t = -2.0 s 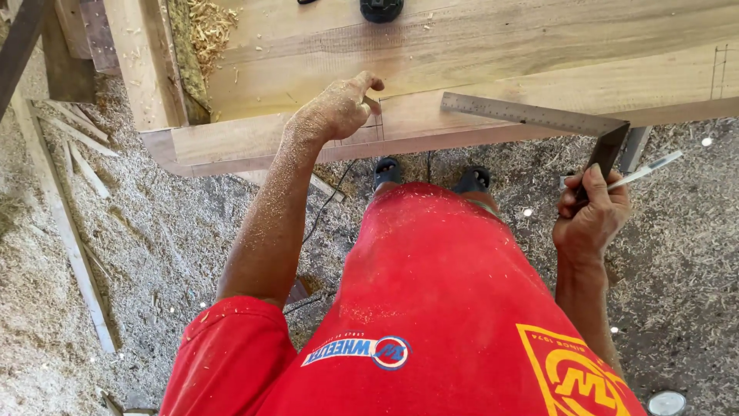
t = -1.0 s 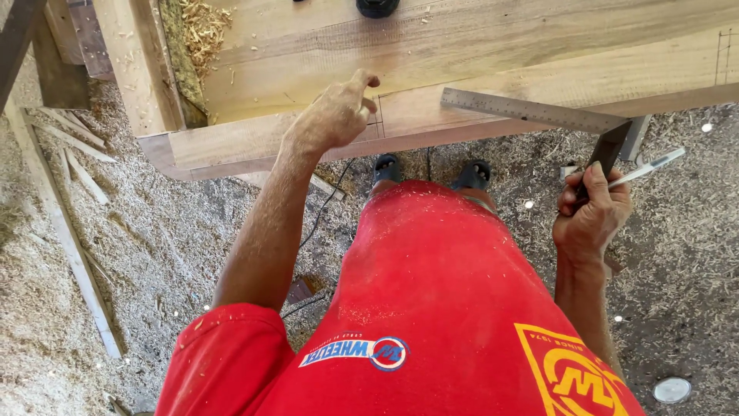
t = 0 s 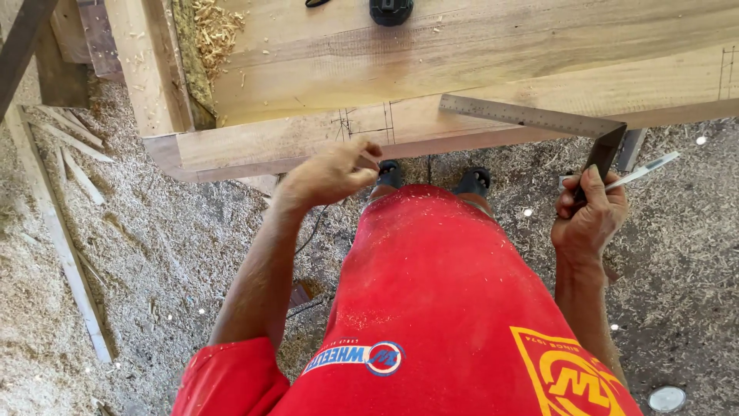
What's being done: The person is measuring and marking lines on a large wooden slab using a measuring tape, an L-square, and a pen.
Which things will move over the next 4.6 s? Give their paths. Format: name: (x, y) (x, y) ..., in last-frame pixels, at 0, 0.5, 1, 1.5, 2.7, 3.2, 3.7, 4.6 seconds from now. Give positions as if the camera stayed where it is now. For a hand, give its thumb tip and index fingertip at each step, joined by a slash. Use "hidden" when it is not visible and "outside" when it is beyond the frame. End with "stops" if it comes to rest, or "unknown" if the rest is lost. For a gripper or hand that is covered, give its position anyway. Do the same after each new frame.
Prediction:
metal L-square with black handle: (554, 120) (538, 118) (554, 118) (648, 145) (691, 128) (695, 161) (700, 190) (693, 185)
white pen: (635, 174) (630, 168) (646, 182) (685, 260) outside outside outside outside
left hand: (371, 174)/(377, 159) (357, 250)/(400, 184) (312, 194)/(315, 124) (370, 203)/(340, 129) (694, 140)/(684, 131) (699, 173)/(689, 170) (711, 195)/(701, 190) (704, 194)/(698, 185)
right hand: (593, 169)/(593, 175) (586, 166)/(585, 176) (594, 173)/(593, 182) (658, 241)/(640, 240) outside outside outside outside

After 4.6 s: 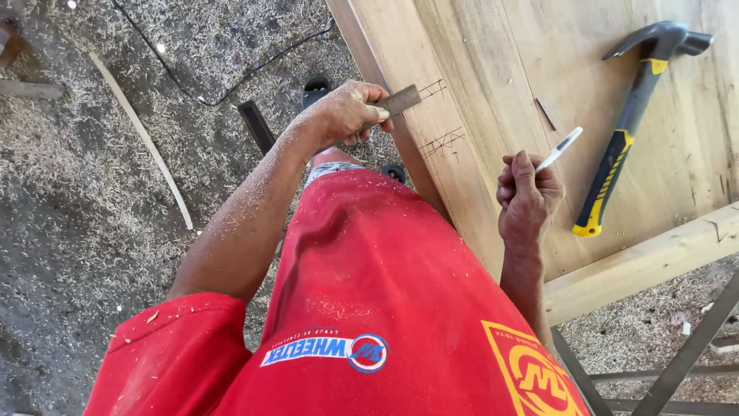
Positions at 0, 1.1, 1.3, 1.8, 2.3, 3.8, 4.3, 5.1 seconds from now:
metal L-square with black handle: (389, 106) (388, 104) (389, 107) (387, 106) (387, 107) (413, 128) (415, 127) (372, 129)
white pen: (553, 155) (514, 141) (485, 131) (462, 127) (461, 129) (487, 149) (486, 149) (561, 171)
left hand: (385, 116)/(393, 116) (388, 117)/(399, 108) (388, 118)/(399, 109) (386, 118)/(397, 108) (386, 119)/(398, 110) (410, 141)/(420, 133) (411, 141)/(420, 136) (397, 76)/(400, 67)
right hand: (525, 155)/(512, 162) (517, 127)/(477, 142) (465, 112)/(458, 106) (437, 110)/(432, 103) (437, 113)/(432, 107) (466, 132)/(460, 126) (465, 132)/(460, 126) (534, 145)/(509, 151)

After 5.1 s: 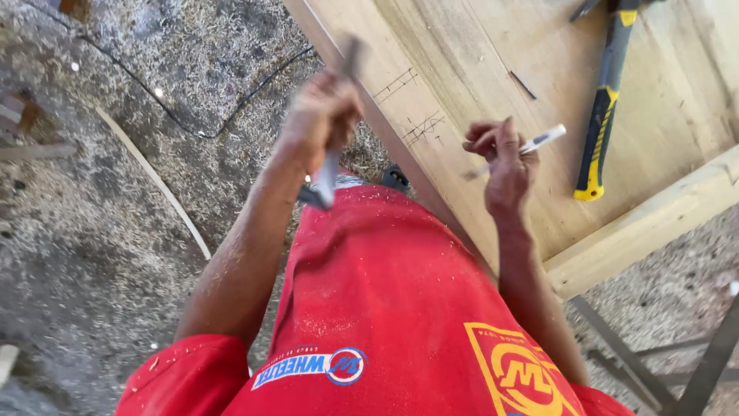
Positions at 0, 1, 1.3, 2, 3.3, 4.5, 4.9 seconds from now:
metal L-square with black handle: (334, 144) (352, 13) outside outside outside outside outside
white pen: (529, 147) (439, 207) (438, 205) (441, 205) (410, 105) (436, 147) (435, 146)
left hand: (344, 89)/(348, 80) (351, 80)/(355, 65) (349, 77)/(353, 62) stops
right hand: (496, 126)/(473, 137) (422, 190)/(428, 188) (423, 187)/(431, 184) (421, 186)/(430, 185) (388, 86)/(391, 85) (418, 125)/(419, 124) (418, 122)/(419, 121)

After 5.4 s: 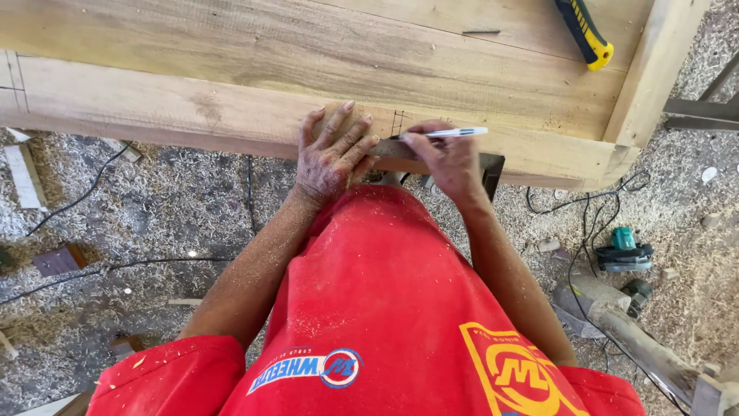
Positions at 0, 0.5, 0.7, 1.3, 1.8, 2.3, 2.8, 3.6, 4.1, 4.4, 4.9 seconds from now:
metal L-square with black handle: (406, 150) (489, 168) (541, 73) outside stops
white pen: (442, 134) (510, 173) (569, 94) (528, 108) (318, 246) (322, 248) (270, 228) (289, 203) (301, 188) (290, 189) (303, 201)
left hand: (376, 154)/(371, 139) (375, 158)/(369, 139) (367, 142)/(345, 110) (304, 300)/(298, 296) (232, 292)/(228, 285) (234, 245)/(233, 241) (232, 266)/(230, 261) (181, 159)/(188, 151) (131, 74)/(122, 1) (127, 90)/outside (109, 86)/outside
right hand: (421, 136)/(420, 133) (493, 185)/(478, 191) (539, 111)/(528, 112) (507, 116)/(512, 122) (345, 254)/(342, 245) (321, 260)/(324, 247) (278, 238)/(284, 228) (307, 203)/(319, 207) (283, 194)/(296, 196) (275, 197)/(289, 203) (291, 207)/(297, 212)

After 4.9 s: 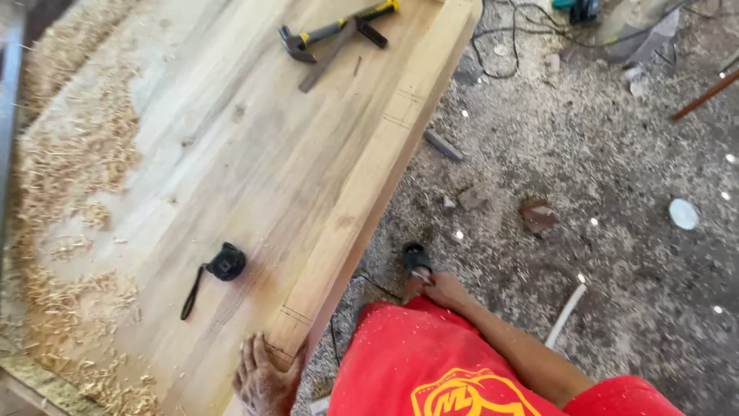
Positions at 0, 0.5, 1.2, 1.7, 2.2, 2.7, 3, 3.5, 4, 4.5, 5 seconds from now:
white pen: (421, 277) (484, 171) (505, 84) (490, 47) (475, 4) (465, 23) (455, 13) outside outside outside (354, 63)
left hand: (304, 348)/(257, 333) (287, 364)/(242, 369) (415, 147)/(370, 156) (412, 131)/(371, 135) (424, 114)/(379, 141) (417, 120)/(373, 154) (397, 130)/(358, 154) (356, 134)/(325, 144) (346, 126)/(316, 138) (348, 110)/(316, 120) (352, 90)/(328, 94)
right hand: (423, 287)/(430, 286) (463, 170)/(453, 167) (492, 96)/(463, 71) (484, 45)/(463, 16) (467, 8)/(433, 0) (461, 21)/(428, 11) (449, 6)/outside outside outside outside (345, 70)/(336, 81)

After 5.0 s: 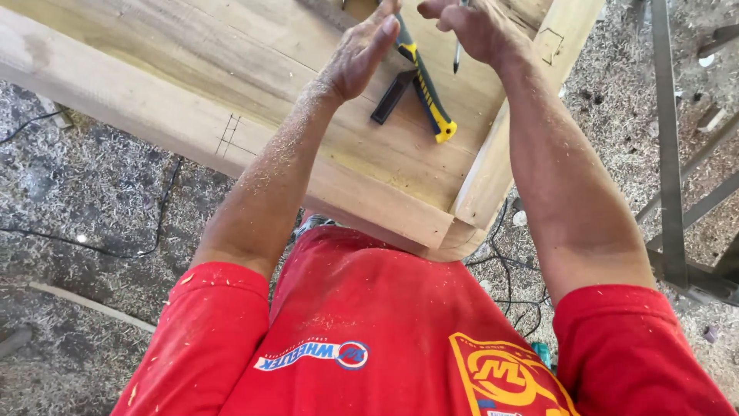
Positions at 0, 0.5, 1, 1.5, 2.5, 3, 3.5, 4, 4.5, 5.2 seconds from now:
white pen: (460, 40) (557, 225) (460, 168) (502, 238) (460, 344) (422, 290) (419, 274) (361, 301) (371, 286) hidden
black tape measure: hidden hidden hidden hidden (143, 30) (452, 336) (482, 320) (406, 304) (403, 274) (395, 261)
left hand: (392, 21)/outside (290, 233)/(292, 176) (428, 3)/outside (70, 170)/(10, 148) outside (395, 268)/(393, 276) (403, 273)/(398, 277) (462, 93)/(452, 97) (475, 68)/(467, 74) (456, 83)/(441, 88)
right hand: (444, 23)/(429, 11) (533, 217)/(507, 197) (449, 165)/(440, 147) (476, 232)/(476, 224) (446, 320)/(446, 317) (386, 303)/(417, 274) (390, 274)/(448, 267) (352, 309)/(360, 295) (364, 285)/(354, 293) (370, 283)/(370, 297)

